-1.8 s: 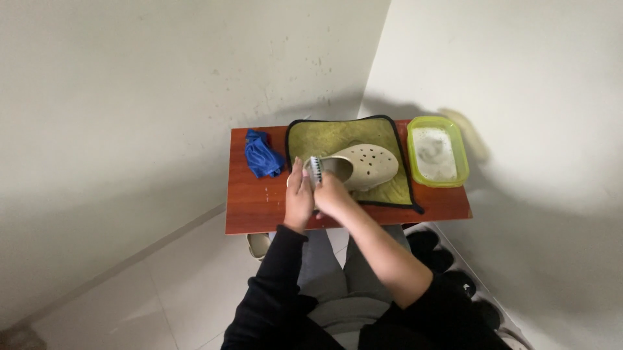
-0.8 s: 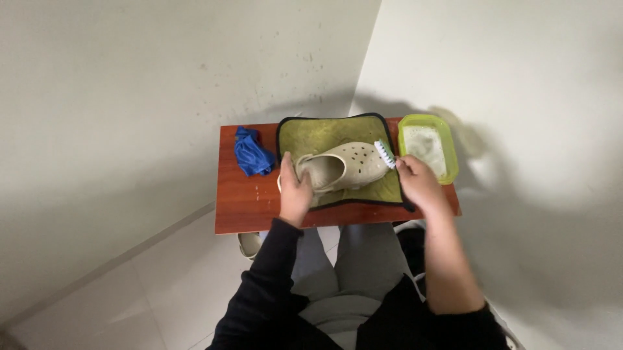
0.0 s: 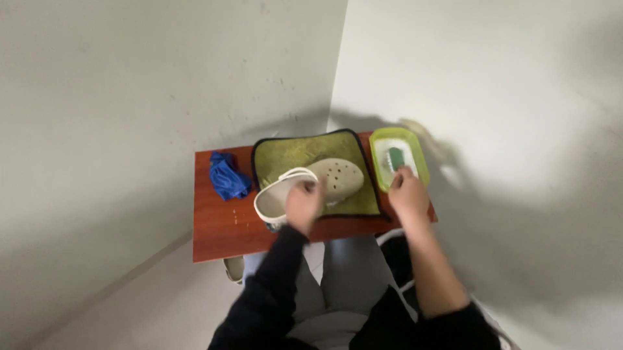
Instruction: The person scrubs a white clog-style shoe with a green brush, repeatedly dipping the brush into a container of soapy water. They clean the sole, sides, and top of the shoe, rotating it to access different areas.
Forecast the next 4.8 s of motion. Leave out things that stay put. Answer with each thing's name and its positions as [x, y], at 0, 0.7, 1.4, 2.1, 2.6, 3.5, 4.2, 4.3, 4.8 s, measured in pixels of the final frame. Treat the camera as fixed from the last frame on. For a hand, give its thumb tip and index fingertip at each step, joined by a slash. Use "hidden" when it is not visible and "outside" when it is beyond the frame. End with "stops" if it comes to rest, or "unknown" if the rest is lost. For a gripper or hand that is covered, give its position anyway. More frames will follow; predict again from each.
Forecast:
white clog shoe: [311, 189] [307, 175] [309, 179] [312, 183] stops
green scrub brush: [395, 158] [397, 164] [324, 162] [326, 153] [323, 155] [352, 154] [265, 179] [258, 186] [298, 165]
left hand: [323, 182]/[315, 187] [313, 181]/[307, 177] [304, 174]/[311, 179] [313, 185]/[317, 188] [316, 183]/[318, 193] [314, 184]/[312, 198] [295, 194]/[290, 190] [286, 195]/[275, 193] [308, 191]/[307, 204]
right hand: [397, 177]/[396, 174] [399, 174]/[400, 174] [333, 191]/[327, 185] [332, 181]/[329, 174] [325, 183]/[324, 180] [355, 168]/[353, 170] [297, 185]/[296, 181] [297, 185]/[295, 182] [304, 192]/[303, 190]

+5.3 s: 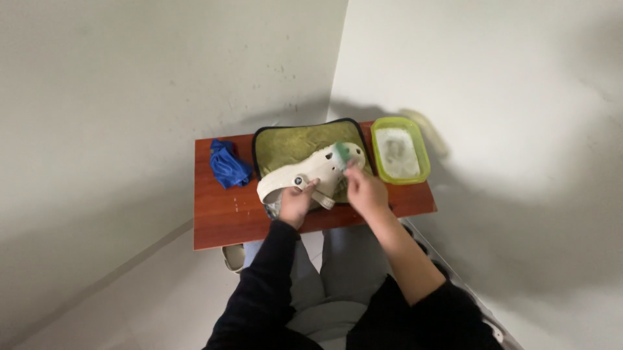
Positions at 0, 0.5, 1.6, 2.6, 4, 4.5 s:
white clog shoe: [311, 174] [312, 172] [334, 154] [314, 156] [310, 183] [310, 189]
green scrub brush: [342, 155] [316, 178] [389, 132] [337, 140] [314, 176] [325, 171]
left hand: [318, 177]/[313, 193] [315, 192]/[314, 190] [309, 161]/[315, 164] [331, 180]/[295, 122] [311, 208]/[272, 170] [288, 197]/[265, 173]
right hand: [349, 180]/[345, 173] [328, 198]/[321, 190] [373, 154]/[387, 152] [353, 153]/[347, 157] [323, 196]/[323, 198] [336, 191]/[332, 190]

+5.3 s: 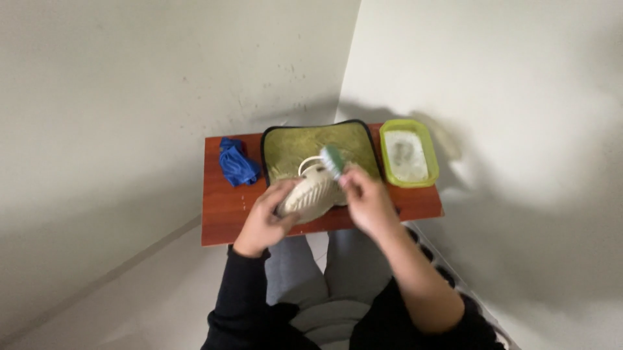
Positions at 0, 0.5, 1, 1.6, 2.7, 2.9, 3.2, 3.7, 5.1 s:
white clog shoe: [313, 193] [318, 184] [325, 163] [324, 172] [321, 174] [325, 178] [318, 175] [317, 180] [314, 181]
green scrub brush: [332, 162] [340, 161] [340, 163] [321, 179] [353, 165] [313, 196] [326, 181] [351, 165] [318, 177]
left hand: [303, 213]/[302, 183] [291, 206]/[297, 175] [304, 191]/[308, 171] [305, 197]/[304, 177] [291, 204]/[291, 179] [292, 208]/[294, 182] [294, 207]/[289, 180] [290, 203]/[282, 180] [285, 199]/[278, 176]
right hand: [342, 186]/[340, 185] [350, 178]/[350, 182] [345, 188]/[347, 190] [328, 210]/[326, 207] [356, 184]/[354, 187] [325, 222]/[324, 223] [330, 208]/[329, 213] [353, 184]/[355, 188] [324, 204]/[321, 202]

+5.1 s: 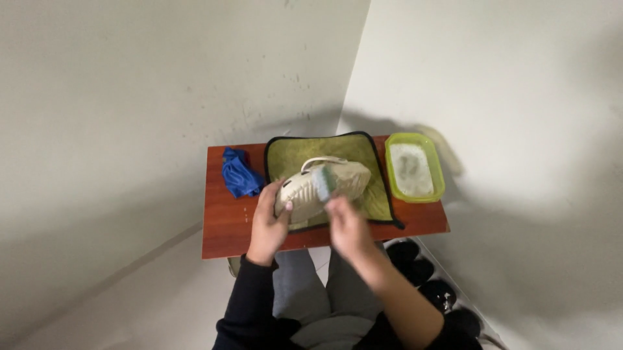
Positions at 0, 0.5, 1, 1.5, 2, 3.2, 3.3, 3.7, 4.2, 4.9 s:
white clog shoe: [320, 187] [317, 184] [317, 184] [319, 185] [324, 189] [321, 179] stops
green scrub brush: [324, 183] [336, 173] [355, 173] [358, 167] [354, 176] [345, 173] [363, 163] [326, 169] [345, 167] [335, 170]
left hand: [291, 204]/[284, 181] [287, 196]/[276, 177] [284, 193]/[271, 174] [300, 188]/[280, 179] [301, 196]/[282, 185] [311, 203]/[293, 178] [310, 204]/[293, 177] [306, 199]/[289, 173] [299, 204]/[290, 178] [298, 204]/[288, 181]
right hand: [330, 210]/[326, 208] [338, 192]/[336, 195] [359, 189]/[350, 192] [368, 181]/[355, 203] [365, 186]/[365, 207] [362, 182]/[359, 201] [372, 171]/[376, 193] [339, 189]/[335, 173] [357, 182]/[354, 179] [347, 187]/[350, 195]

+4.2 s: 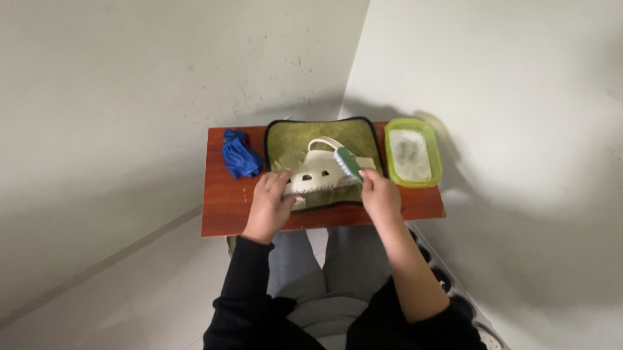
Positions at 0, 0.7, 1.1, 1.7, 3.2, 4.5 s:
green scrub brush: [348, 162] [337, 165] [327, 172] [329, 173] [363, 165] [362, 165]
left hand: [301, 198]/[292, 172] [299, 199]/[290, 175] [294, 193]/[287, 172] [291, 192]/[285, 171] [285, 195]/[283, 174] [294, 200]/[275, 174]
right hand: [359, 177]/[356, 175] [349, 182]/[351, 190] [343, 183]/[342, 192] [345, 182]/[350, 195] [365, 183]/[368, 188] [368, 181]/[373, 187]

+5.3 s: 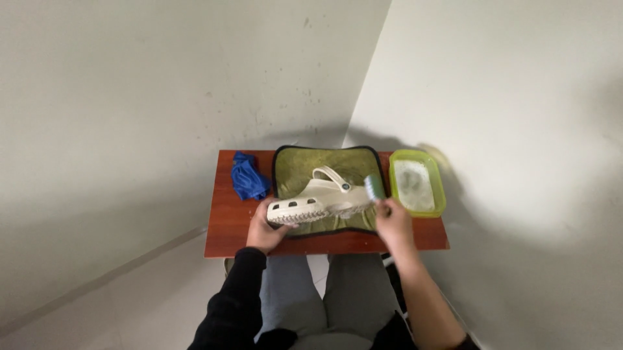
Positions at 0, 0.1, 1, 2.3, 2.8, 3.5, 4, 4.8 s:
green scrub brush: [375, 189] [358, 194] [354, 194] [357, 192] [366, 188] [354, 193] [373, 186] [365, 190]
right hand: [375, 207]/[376, 212] [362, 212]/[365, 215] [356, 214]/[358, 217] [364, 215]/[363, 213] [368, 211]/[365, 209] [358, 217]/[356, 217] [373, 206]/[373, 207] [372, 210]/[368, 211]

